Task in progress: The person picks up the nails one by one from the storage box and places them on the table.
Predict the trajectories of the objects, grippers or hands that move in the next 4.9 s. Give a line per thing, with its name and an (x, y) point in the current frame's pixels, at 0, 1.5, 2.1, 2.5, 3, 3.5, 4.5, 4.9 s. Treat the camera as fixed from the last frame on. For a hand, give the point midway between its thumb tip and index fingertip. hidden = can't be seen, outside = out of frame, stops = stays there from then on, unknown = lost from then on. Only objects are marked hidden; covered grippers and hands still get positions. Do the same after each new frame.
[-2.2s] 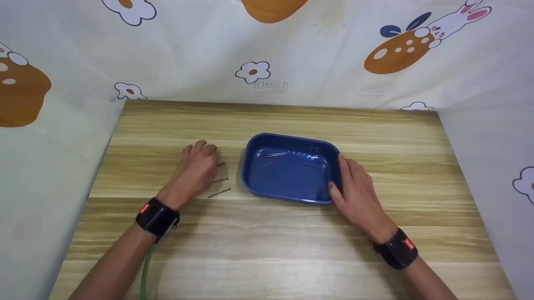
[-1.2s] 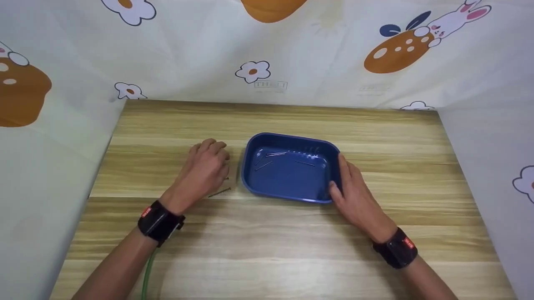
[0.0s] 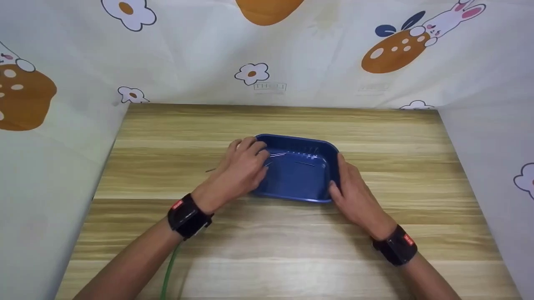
left hand: (263, 164) (298, 167) (303, 170) (301, 170) (298, 173) (298, 174) (296, 176) (291, 174)

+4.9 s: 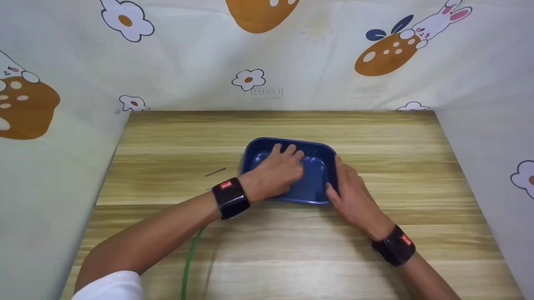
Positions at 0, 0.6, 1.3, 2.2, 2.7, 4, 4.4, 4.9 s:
thin metal nail: hidden hidden hidden (239, 163) (227, 166) (222, 169) (219, 170) (216, 171)
left hand: (289, 177) (282, 171) (258, 163) (228, 162) (215, 167) (215, 173) (226, 168) (239, 162)

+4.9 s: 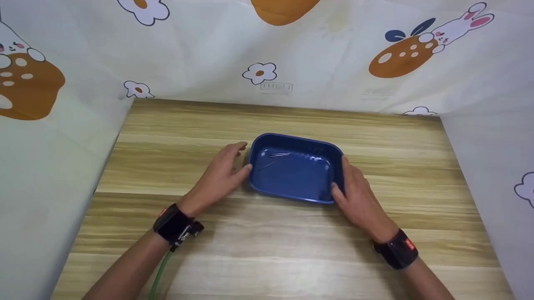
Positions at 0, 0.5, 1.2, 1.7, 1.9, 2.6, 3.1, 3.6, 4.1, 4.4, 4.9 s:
right hand: (336, 173) (336, 173) (339, 166) (329, 167) (322, 165) (298, 160) (288, 156) (279, 158) (272, 163) (269, 166) (269, 168)

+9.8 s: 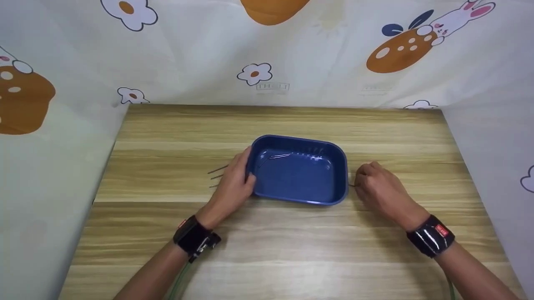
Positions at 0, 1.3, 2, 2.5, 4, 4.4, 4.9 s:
right hand: (353, 187) (353, 189) (353, 184) (350, 173) (285, 167) (288, 165) (275, 165)

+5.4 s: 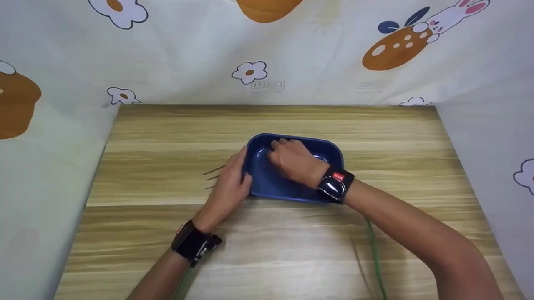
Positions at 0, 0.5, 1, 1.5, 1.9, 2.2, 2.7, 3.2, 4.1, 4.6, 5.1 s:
thin metal nail: hidden hidden hidden (275, 152) (280, 149) (291, 148) (316, 139) (345, 145) (355, 165) (350, 171) (349, 172)
right hand: (274, 163) (275, 164) (276, 166) (280, 163) (289, 159) (297, 158) (318, 151) (347, 149) (354, 164) (353, 168) (351, 168)

